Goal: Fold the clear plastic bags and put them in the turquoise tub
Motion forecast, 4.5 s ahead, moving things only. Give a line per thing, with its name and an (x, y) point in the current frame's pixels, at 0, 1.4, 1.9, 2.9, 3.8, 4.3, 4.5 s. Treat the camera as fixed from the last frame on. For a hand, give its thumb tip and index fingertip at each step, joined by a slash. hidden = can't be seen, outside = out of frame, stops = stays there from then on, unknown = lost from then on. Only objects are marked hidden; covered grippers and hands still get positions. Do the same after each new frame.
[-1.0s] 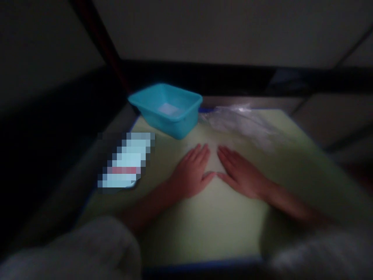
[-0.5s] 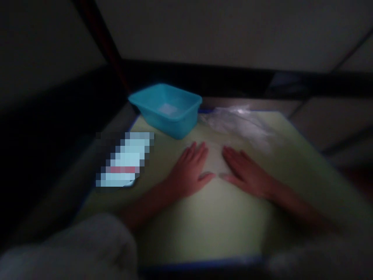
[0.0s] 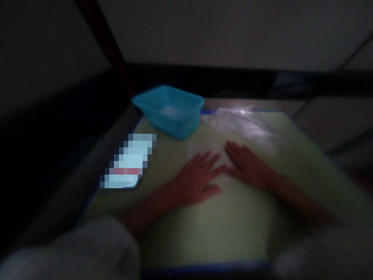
clear plastic bag: (214, 159) (218, 162) (218, 159) (227, 157) (228, 169) (222, 170) (216, 172)
left hand: (220, 191)/(226, 168) (211, 191)/(218, 162) (211, 191)/(220, 163) (206, 165)/(216, 158) (210, 175)/(209, 159) (197, 159)/(187, 137) (188, 146)/(182, 132)
right hand: (225, 169)/(224, 148) (244, 173)/(245, 179) (247, 173)/(237, 172) (255, 151)/(258, 154) (245, 149)/(247, 153) (246, 171)/(253, 173) (257, 198)/(264, 196)

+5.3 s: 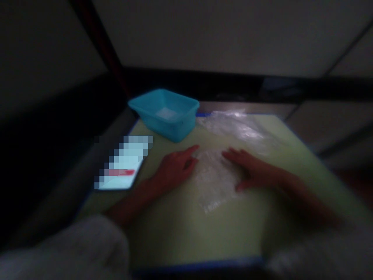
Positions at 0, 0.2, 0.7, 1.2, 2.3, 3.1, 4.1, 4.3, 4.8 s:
left hand: (195, 162)/(198, 146) (194, 161)/(197, 145) (194, 162)/(198, 148) (195, 162)/(198, 150) (205, 165)/(207, 160) (206, 165)/(207, 161) stops
right hand: (236, 189)/(223, 155) (234, 187)/(223, 153) (235, 192)/(224, 153) (238, 194)/(226, 154) (229, 161)/(226, 167) (244, 194)/(243, 197) (240, 197)/(241, 202) (243, 194)/(240, 199) (241, 187)/(239, 191)

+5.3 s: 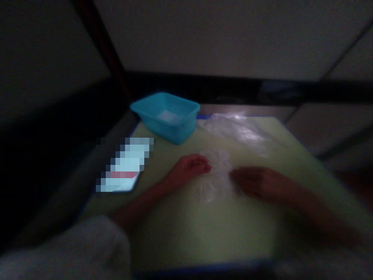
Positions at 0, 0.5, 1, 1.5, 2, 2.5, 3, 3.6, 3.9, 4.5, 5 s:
clear plastic bag: (216, 176) (216, 169) (213, 162) (211, 160) (210, 160) (210, 160) (209, 160) (212, 160) (214, 161) (211, 159) (214, 160)
left hand: (208, 167)/(208, 165) (205, 165)/(205, 162) (190, 160)/(192, 160) (190, 164)/(190, 159) (191, 169)/(192, 159) (192, 168)/(193, 159) (190, 160)/(191, 153) (233, 176)/(222, 153) (226, 172)/(212, 153) (207, 171)/(200, 152) (199, 172)/(199, 151)
right hand: (243, 187)/(234, 186) (246, 182)/(233, 180) (237, 162)/(239, 165) (231, 158)/(233, 154) (230, 159)/(229, 152) (220, 165)/(219, 148) (217, 170)/(218, 150) (220, 168)/(216, 152) (221, 167)/(218, 152) (224, 165)/(220, 149) (236, 156)/(228, 146)

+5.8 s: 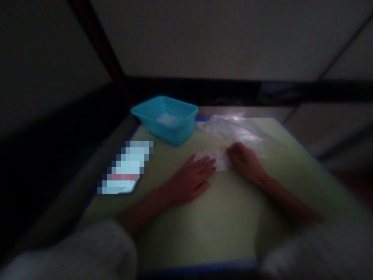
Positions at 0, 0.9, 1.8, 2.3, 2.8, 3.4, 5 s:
clear plastic bag: (213, 160) (213, 160) (210, 169) (205, 169) stops
left hand: (208, 185)/(217, 171) (208, 184)/(215, 174) (195, 176)/(205, 158) (202, 178)/(217, 171) (209, 204)/(222, 179) (205, 191)/(216, 172) (199, 181)/(201, 180)
right hand: (234, 158)/(228, 154) (230, 159)/(224, 154) (239, 165)/(233, 173) (235, 180)/(228, 186) (235, 176)/(228, 181) (233, 181)/(222, 181) (219, 187)/(221, 192)

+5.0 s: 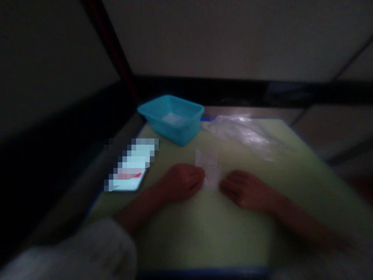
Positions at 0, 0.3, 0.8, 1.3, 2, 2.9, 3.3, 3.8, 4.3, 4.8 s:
clear plastic bag: (207, 170) (212, 173) (214, 175) (214, 173) stops
left hand: (204, 181)/(205, 180) (206, 186)/(209, 185) (207, 192)/(214, 181) (213, 220)/(229, 191) (213, 224)/(230, 193) (207, 200)/(212, 198) (209, 206)/(216, 195) (209, 200)/(214, 197) (209, 201)/(216, 196) (210, 198)/(216, 192)
right hand: (223, 189)/(226, 194) (225, 195)/(224, 197) (231, 190)/(224, 192) (234, 193)/(237, 198) (234, 195)/(236, 199) (229, 196)/(232, 202) (228, 191)/(222, 190) (231, 195)/(221, 194) (229, 194)/(220, 193) (232, 190)/(224, 190)

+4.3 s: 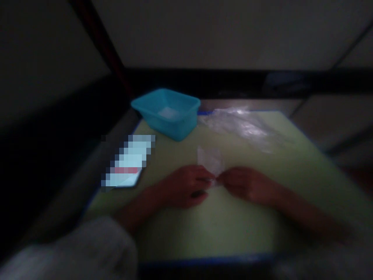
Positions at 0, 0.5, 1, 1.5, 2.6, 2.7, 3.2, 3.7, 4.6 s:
left hand: (208, 194)/(215, 189) (208, 191)/(214, 185) (206, 187)/(213, 187) (203, 173)/(206, 173) (201, 161)/(201, 150) (201, 161)/(201, 149) (198, 155)/(196, 147) (215, 176)/(213, 156) (215, 178)/(212, 157)
right hand: (227, 187)/(219, 186) (229, 183)/(222, 183) (228, 186)/(219, 182) (227, 174)/(224, 177) (209, 178)/(207, 159) (207, 183)/(208, 159) (207, 183)/(209, 158) (207, 182)/(211, 156) (223, 172)/(220, 170)

